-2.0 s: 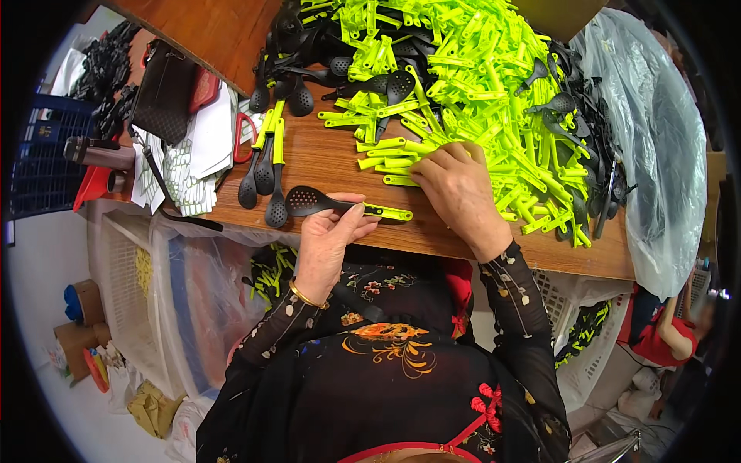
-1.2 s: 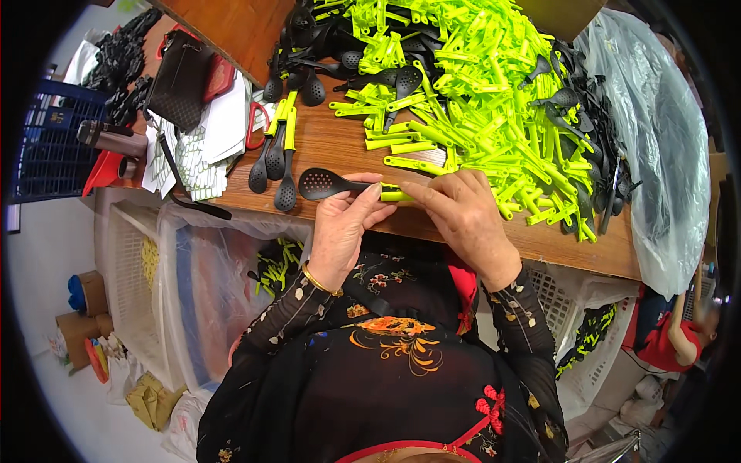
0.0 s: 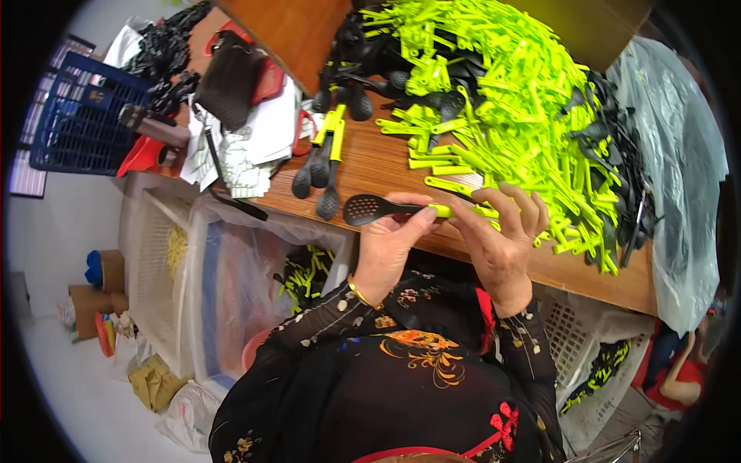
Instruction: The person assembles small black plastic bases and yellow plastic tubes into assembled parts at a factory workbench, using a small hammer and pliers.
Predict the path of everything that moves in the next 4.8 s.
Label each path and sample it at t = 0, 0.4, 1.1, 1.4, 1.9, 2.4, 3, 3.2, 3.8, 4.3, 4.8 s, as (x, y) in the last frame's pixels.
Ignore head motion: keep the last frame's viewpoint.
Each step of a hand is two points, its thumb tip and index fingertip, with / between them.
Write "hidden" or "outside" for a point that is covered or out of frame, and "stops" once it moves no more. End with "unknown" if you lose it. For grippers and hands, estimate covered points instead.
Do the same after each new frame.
black slotted spoon with yellow handle: (410, 210) (414, 221) (400, 263) (394, 281) (343, 244) (360, 245) (362, 247) (362, 247) (361, 246) (347, 258) (284, 228)
yellow plastic handle half: (456, 212) (458, 224) (434, 260) (417, 274) (353, 218) (367, 216) (370, 220) (369, 220) (368, 221) (350, 229) (289, 205)
small hammer: (636, 226) (636, 226) (636, 226) (636, 226) (636, 226) (650, 229) (411, 234) (410, 230) (411, 212) (425, 196) (420, 201)
left hand: (426, 212)/(425, 200) (435, 232)/(431, 215) (398, 254)/(415, 233) (397, 279)/(416, 289) (346, 243)/(354, 238) (361, 241)/(373, 236) (363, 245)/(376, 239) (362, 244)/(375, 239) (362, 244)/(376, 240) (339, 239)/(358, 253) (307, 206)/(301, 195)
right hand: (464, 220)/(460, 205) (457, 230)/(452, 221) (452, 260)/(442, 244) (446, 278)/(425, 265) (501, 216)/(494, 203) (643, 240)/(647, 232) (452, 255)/(437, 235) (451, 251)/(435, 234) (450, 235)/(434, 214) (449, 229)/(449, 204) (448, 233)/(447, 208)

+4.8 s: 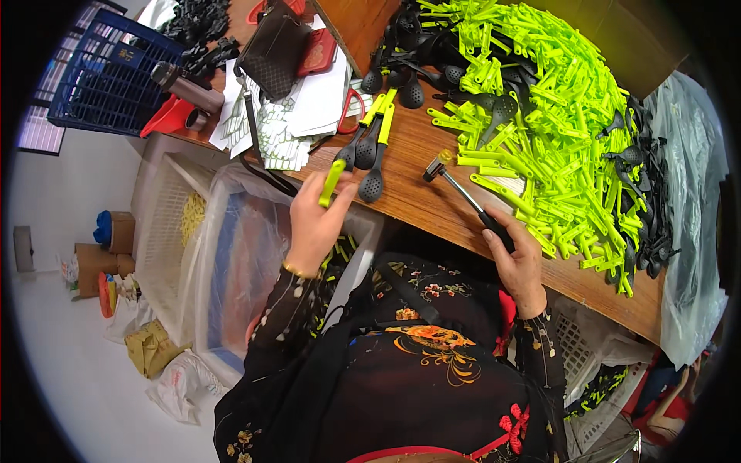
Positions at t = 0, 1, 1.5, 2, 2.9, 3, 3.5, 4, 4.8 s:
black slotted spoon with yellow handle: (323, 206) (340, 222) (348, 232) (332, 241) hidden hidden hidden hidden hidden
yellow plastic handle half: (331, 183) (360, 209) (351, 212) (339, 225) hidden hidden hidden hidden hidden
small hammer: (467, 198) (472, 202) (421, 220) (435, 197) (450, 183) (449, 186) (439, 185) (429, 191) (408, 189)
black slotted spoon with yellow handle: (380, 153) (366, 199) (369, 223) (348, 235) hidden hidden hidden hidden hidden
pair of black spoons with yellow handles: (364, 133) (364, 133) (364, 133) (364, 133) (367, 127) (368, 127) (361, 178) stops
left hand: (350, 187)/(345, 175) (358, 218)/(370, 194) (373, 221)/(380, 218) (353, 233)/(358, 222) (377, 140)/(364, 126) (380, 141)/(370, 129) (363, 188)/(357, 177) (357, 197)/(356, 188) (358, 197)/(357, 186)
right hand: (487, 234)/(490, 209) (486, 239)/(491, 213) (454, 244)/(442, 223) (458, 225)/(454, 202) (466, 220)/(470, 197) (465, 222)/(468, 198) (460, 222)/(460, 196) (461, 220)/(454, 198) (441, 215)/(431, 192)

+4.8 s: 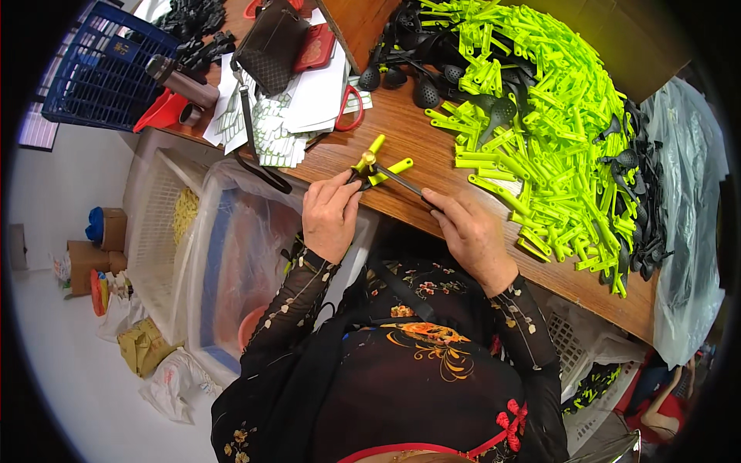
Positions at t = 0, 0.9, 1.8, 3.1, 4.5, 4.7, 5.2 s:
small hammer: (409, 188) (422, 178) (466, 166) (645, 290) stops
pair of black spoons with yellow handles: (359, 181) (361, 182) (286, 238) hidden hidden hidden hidden
left hand: (355, 194)/(355, 183) (358, 193)/(359, 180) (292, 239)/(283, 230) (404, 159)/(397, 157) (395, 156)/(391, 158) (399, 162)/(396, 160) (507, 249)/(514, 239)
right hand: (440, 215)/(430, 191) (449, 206)/(442, 186) (464, 210)/(476, 180) (617, 283)/(620, 276) (589, 270)/(589, 257) (586, 267)/(587, 255) (573, 259)/(585, 257)

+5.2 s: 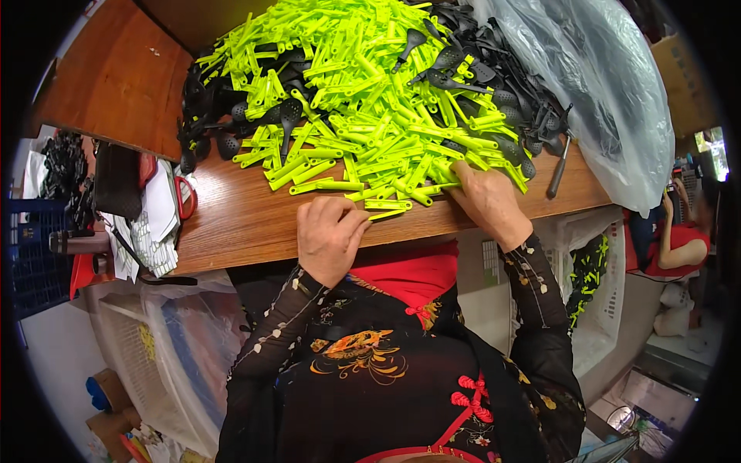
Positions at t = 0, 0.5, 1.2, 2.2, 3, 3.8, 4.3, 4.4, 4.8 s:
pile of yellow plastic handles: (376, 104) (376, 106) (365, 89) (362, 72) (363, 79) (359, 66) (365, 64) stops
yellow plastic handle half: hidden hidden hidden hidden hidden hidden hidden (265, 96) (301, 100)
left hand: (365, 227)/(364, 215) (359, 229)/(355, 209) (327, 217)/(309, 180) (362, 193)/(358, 163) (292, 177)/(263, 141) (308, 132)/(306, 112) (286, 91)/(283, 77) (268, 101)/(271, 87) (305, 116)/(307, 96)
right hand: (451, 188)/(462, 179) (409, 213)/(410, 194) (356, 201)/(349, 189) (293, 142)/(283, 135) (327, 110)/(319, 107) (355, 119)/(335, 112) (343, 126)/(333, 119) (342, 128)/(333, 122) (343, 105)/(336, 88)

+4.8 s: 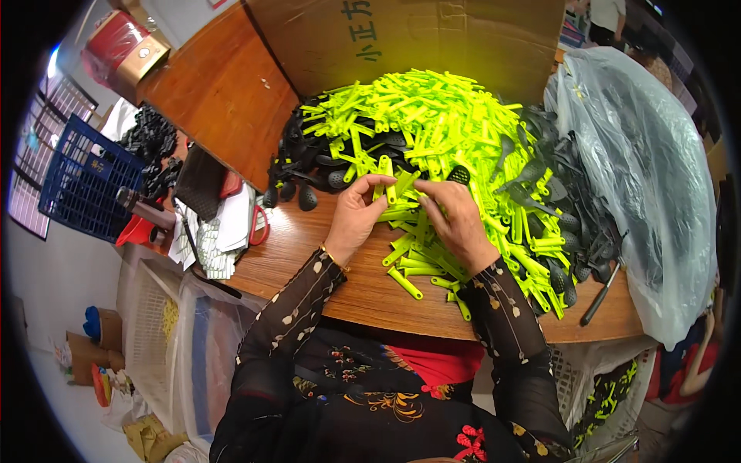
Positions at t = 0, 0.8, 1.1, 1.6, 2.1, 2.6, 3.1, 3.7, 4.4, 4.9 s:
black slotted spoon head: (364, 219) (364, 219) (364, 219) (364, 219) (364, 219) (364, 209) (342, 222) (333, 231) (315, 224) (331, 230)
yellow plastic handle half: (404, 184) (424, 201) (432, 199) (450, 189) (400, 236) (441, 205) (395, 232) (384, 232) (377, 237) (384, 240)
yellow plastic handle half: (388, 183) (410, 203) (396, 202) (402, 207) hidden hidden hidden hidden hidden hidden
left hand: (388, 199)/(394, 181) (417, 217)/(409, 186) (412, 213)/(417, 197) (407, 223)/(417, 205) (399, 245)/(408, 234) (370, 227)/(358, 215) (349, 216)/(359, 217) (348, 221)/(354, 220) (339, 220)/(342, 221) (363, 228)/(374, 220)
right hand: (423, 201)/(421, 183) (435, 189)/(430, 180) (440, 184)/(436, 181) (467, 167)/(454, 169) (407, 233)/(406, 223) (419, 204)/(416, 198) (412, 232)/(396, 223) (397, 240)/(389, 231) (377, 246)/(370, 238) (380, 238)/(381, 242)

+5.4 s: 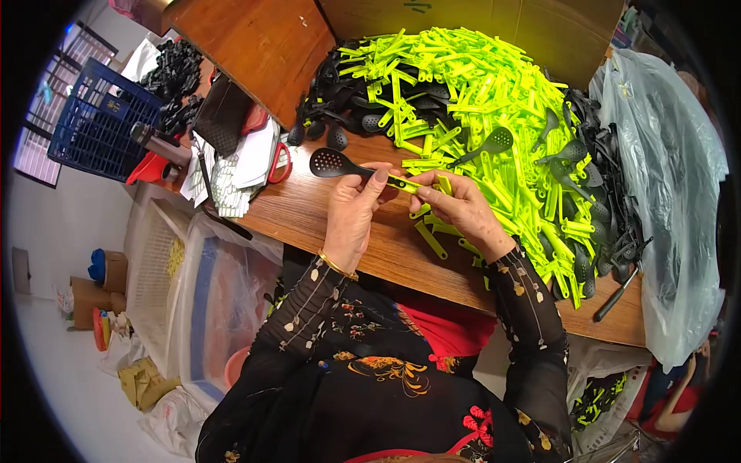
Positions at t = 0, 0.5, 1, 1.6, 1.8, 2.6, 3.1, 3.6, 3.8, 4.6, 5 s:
black slotted spoon head: (355, 170) (305, 174) (336, 184) (353, 184) (351, 185) (352, 199) (348, 177) (334, 194) (330, 180) (279, 173) (255, 205)
yellow plastic handle half: (409, 186) (352, 168) (388, 188) (404, 190) (403, 191) (418, 192) (408, 191) (404, 196) (400, 199) (314, 206) (275, 251)
yellow plastic handle half: hidden (404, 186) (399, 179) (405, 181) (403, 183) (418, 188) (408, 186) (404, 192) (400, 195) (316, 203) (276, 250)
left hand: (379, 170)/(387, 165) (321, 164)/(328, 159) (355, 178)/(363, 169) (378, 178)/(388, 166) (376, 178)/(385, 165) (398, 196)/(389, 170) (398, 189)/(390, 163) (390, 200)/(385, 170) (385, 197)/(382, 171) (300, 185)/(294, 170) (268, 221)/(262, 208)
right hand: (419, 188)/(406, 187) (412, 197)/(395, 166) (405, 192)/(396, 164) (416, 195)/(406, 171) (421, 200)/(402, 176) (411, 196)/(412, 178) (405, 202)/(408, 183) (409, 206)/(411, 190) (404, 210)/(405, 194) (387, 233)/(369, 214) (387, 233)/(385, 229)

